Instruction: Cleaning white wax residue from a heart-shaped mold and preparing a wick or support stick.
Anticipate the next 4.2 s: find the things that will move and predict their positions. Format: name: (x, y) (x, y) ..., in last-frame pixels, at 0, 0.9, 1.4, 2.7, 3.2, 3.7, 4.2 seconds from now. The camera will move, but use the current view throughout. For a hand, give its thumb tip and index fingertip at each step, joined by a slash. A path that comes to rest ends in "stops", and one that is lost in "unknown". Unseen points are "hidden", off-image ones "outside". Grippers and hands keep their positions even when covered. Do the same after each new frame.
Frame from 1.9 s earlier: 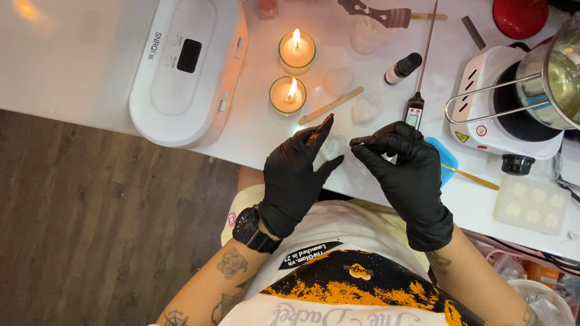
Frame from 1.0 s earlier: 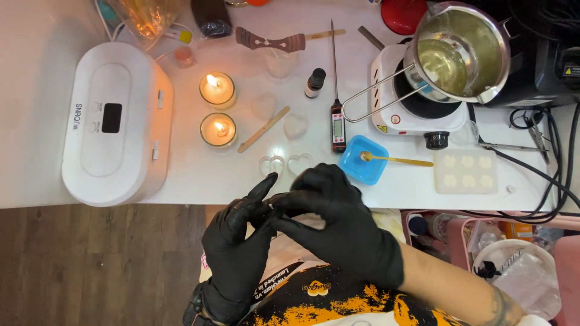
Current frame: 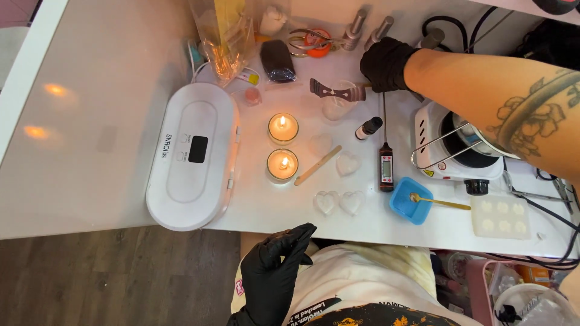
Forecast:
wooden wick-holder stick with a center hole: (368, 85) (377, 66) (381, 298) (347, 207) (348, 204) (307, 222) (323, 223)
left hand: (303, 245)/(305, 228) (295, 246)/(296, 230) (259, 239)/(266, 219) (339, 246)/(330, 233) (329, 248)/(325, 236) (289, 265)/(285, 255) (308, 235)/(302, 222)
right hand: (352, 20)/(341, 7) (397, 92)/(393, 75) (420, 303)/(427, 296) (364, 223)/(368, 216) (366, 216)/(371, 209) (334, 216)/(334, 213) (342, 220)/(343, 217)

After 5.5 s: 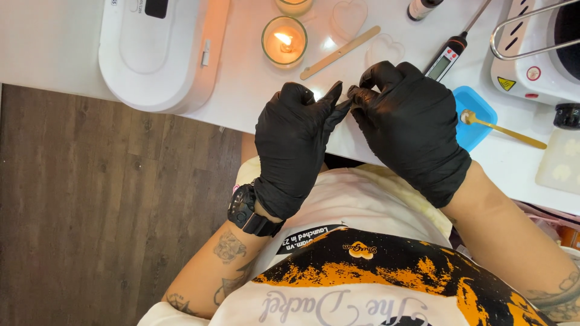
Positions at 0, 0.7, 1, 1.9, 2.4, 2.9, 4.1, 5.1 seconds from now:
wooden wick-holder stick with a center hole: (351, 101) (340, 104) (341, 107) (337, 104) (334, 107) (342, 108) (338, 106) (354, 94)
left hand: (339, 110)/(339, 81) (345, 131)/(317, 85) (344, 127)/(317, 87) (346, 127)/(317, 84) (345, 130)/(318, 90) (347, 129)/(319, 90) (346, 127)/(316, 86) (275, 153)/(262, 121)
right hand: (359, 110)/(355, 94) (360, 110)/(354, 91) (359, 111)/(355, 93) (340, 109)/(342, 91) (339, 111)/(338, 98) (357, 114)/(351, 90) (336, 111)/(333, 89) outside

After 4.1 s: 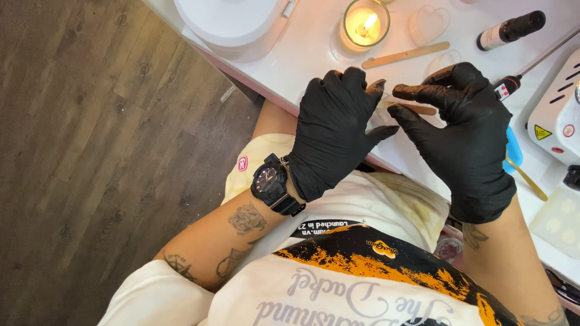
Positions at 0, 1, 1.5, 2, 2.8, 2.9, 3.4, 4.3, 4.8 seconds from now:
wooden wick-holder stick with a center hole: (393, 105) (418, 97) (418, 97) (418, 97) (399, 113) (399, 113) (399, 118) (394, 108) (395, 113)
left hand: (394, 127)/(378, 79) (345, 131)/(354, 93) (406, 131)/(421, 81) (394, 139)/(397, 79) (392, 142)/(381, 103) (393, 143)/(381, 105) (392, 142)/(398, 81) (377, 137)/(385, 90) (367, 127)/(376, 105)
right hand: (396, 109)/(404, 85) outside outside (466, 192)/(494, 150) (414, 145)/(412, 111) (413, 147)/(412, 112) (401, 144)/(418, 113) (404, 128)/(410, 109) (410, 132)/(415, 112)

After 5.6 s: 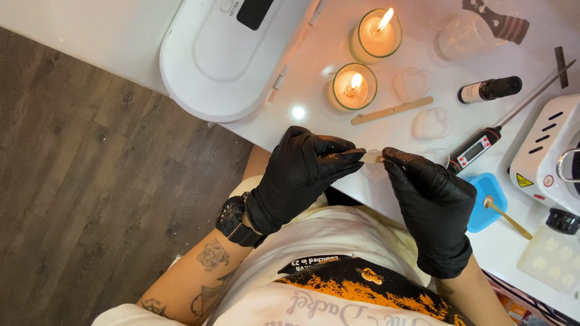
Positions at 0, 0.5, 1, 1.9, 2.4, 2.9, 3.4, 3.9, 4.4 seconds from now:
left hand: (352, 168)/(358, 150) (356, 171)/(358, 149) (354, 174)/(360, 147) (354, 184)/(359, 140) (354, 184)/(357, 144) (355, 186)/(359, 145) (354, 187)/(359, 146) (371, 189)/(367, 133) (371, 184)/(347, 147)

